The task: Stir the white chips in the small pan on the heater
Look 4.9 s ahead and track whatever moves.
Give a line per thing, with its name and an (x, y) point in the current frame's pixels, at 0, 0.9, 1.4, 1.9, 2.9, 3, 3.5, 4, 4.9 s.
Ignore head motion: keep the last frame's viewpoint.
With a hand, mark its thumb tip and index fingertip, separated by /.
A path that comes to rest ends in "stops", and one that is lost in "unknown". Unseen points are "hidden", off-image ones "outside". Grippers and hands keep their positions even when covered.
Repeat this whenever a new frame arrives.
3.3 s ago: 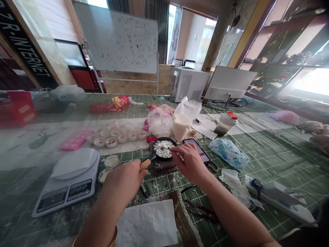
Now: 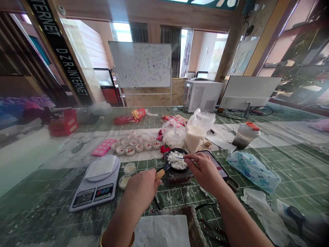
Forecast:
thin blue stirring stick: (182, 158) (179, 156) (186, 153) (181, 157) (192, 159) (189, 160) (195, 161) (190, 160) (188, 157)
right hand: (188, 159)/(184, 158) (186, 158)/(182, 157) (190, 154)/(186, 153) (187, 157)/(182, 157) (197, 157)/(194, 157) (197, 159)/(193, 160) (200, 158)/(196, 158) (197, 158)/(193, 159) (192, 158)/(189, 158)

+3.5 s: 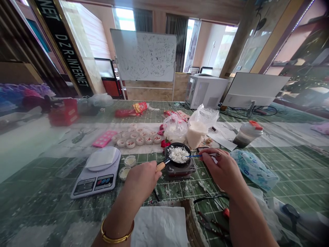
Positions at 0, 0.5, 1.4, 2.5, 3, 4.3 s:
thin blue stirring stick: (196, 156) (191, 154) (189, 152) (179, 155) (183, 154) (193, 151)
right hand: (202, 153)/(197, 153) (199, 153)/(194, 154) (194, 153)/(189, 152) (189, 156)/(184, 154) (191, 155)/(186, 154) (200, 151)/(196, 150)

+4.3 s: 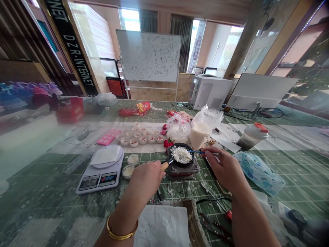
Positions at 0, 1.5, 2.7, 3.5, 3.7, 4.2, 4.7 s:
thin blue stirring stick: (197, 152) (196, 152) (187, 152) (180, 152) (188, 150) (188, 150) (188, 156)
right hand: (205, 152)/(200, 151) (203, 151)/(199, 151) (195, 152)/(190, 152) (191, 154)/(186, 152) (194, 151)/(189, 149) (196, 151)/(192, 151) (196, 156)/(191, 155)

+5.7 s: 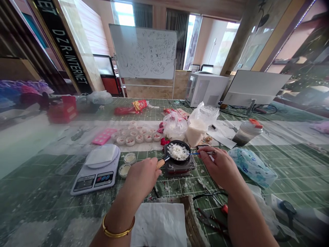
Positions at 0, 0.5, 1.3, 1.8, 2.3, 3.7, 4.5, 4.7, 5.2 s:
thin blue stirring stick: (194, 154) (183, 152) (186, 152) (178, 150) (192, 147) (187, 153) (180, 149) (183, 149) (177, 148)
right hand: (200, 151)/(196, 152) (193, 153)/(188, 154) (195, 152)/(189, 151) (189, 152)/(183, 151) (195, 147)/(191, 145) (198, 152)/(193, 154) (190, 150)/(184, 149) (191, 149)/(186, 149) (187, 151)/(181, 149)

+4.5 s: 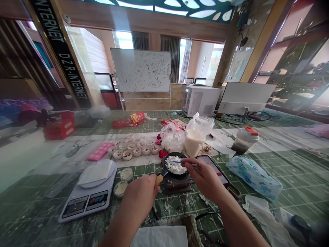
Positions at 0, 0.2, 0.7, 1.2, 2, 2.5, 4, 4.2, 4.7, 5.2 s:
thin blue stirring stick: (178, 162) (182, 162) (175, 161) (182, 159) (186, 160) (185, 166) (183, 166) (189, 162) (181, 165) (189, 157)
right hand: (189, 163)/(182, 162) (189, 161)/(184, 162) (186, 164)/(180, 162) (189, 159)/(184, 159) (194, 159)/(189, 160) (194, 163)/(189, 164) (192, 164)/(187, 166) (194, 161)/(190, 162) (191, 164)/(186, 165) (196, 158)/(192, 158)

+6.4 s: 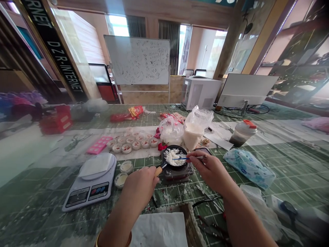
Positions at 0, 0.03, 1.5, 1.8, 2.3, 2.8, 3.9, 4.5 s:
thin blue stirring stick: (181, 158) (180, 159) (180, 153) (182, 151) (175, 154) (178, 162) (190, 153) (185, 160)
right hand: (191, 157)/(186, 157) (190, 157)/(186, 157) (186, 158)/(181, 155) (187, 155)/(182, 152) (182, 156)/(177, 154) (187, 161)/(181, 160) (196, 155)/(193, 155) (190, 160)/(187, 161)

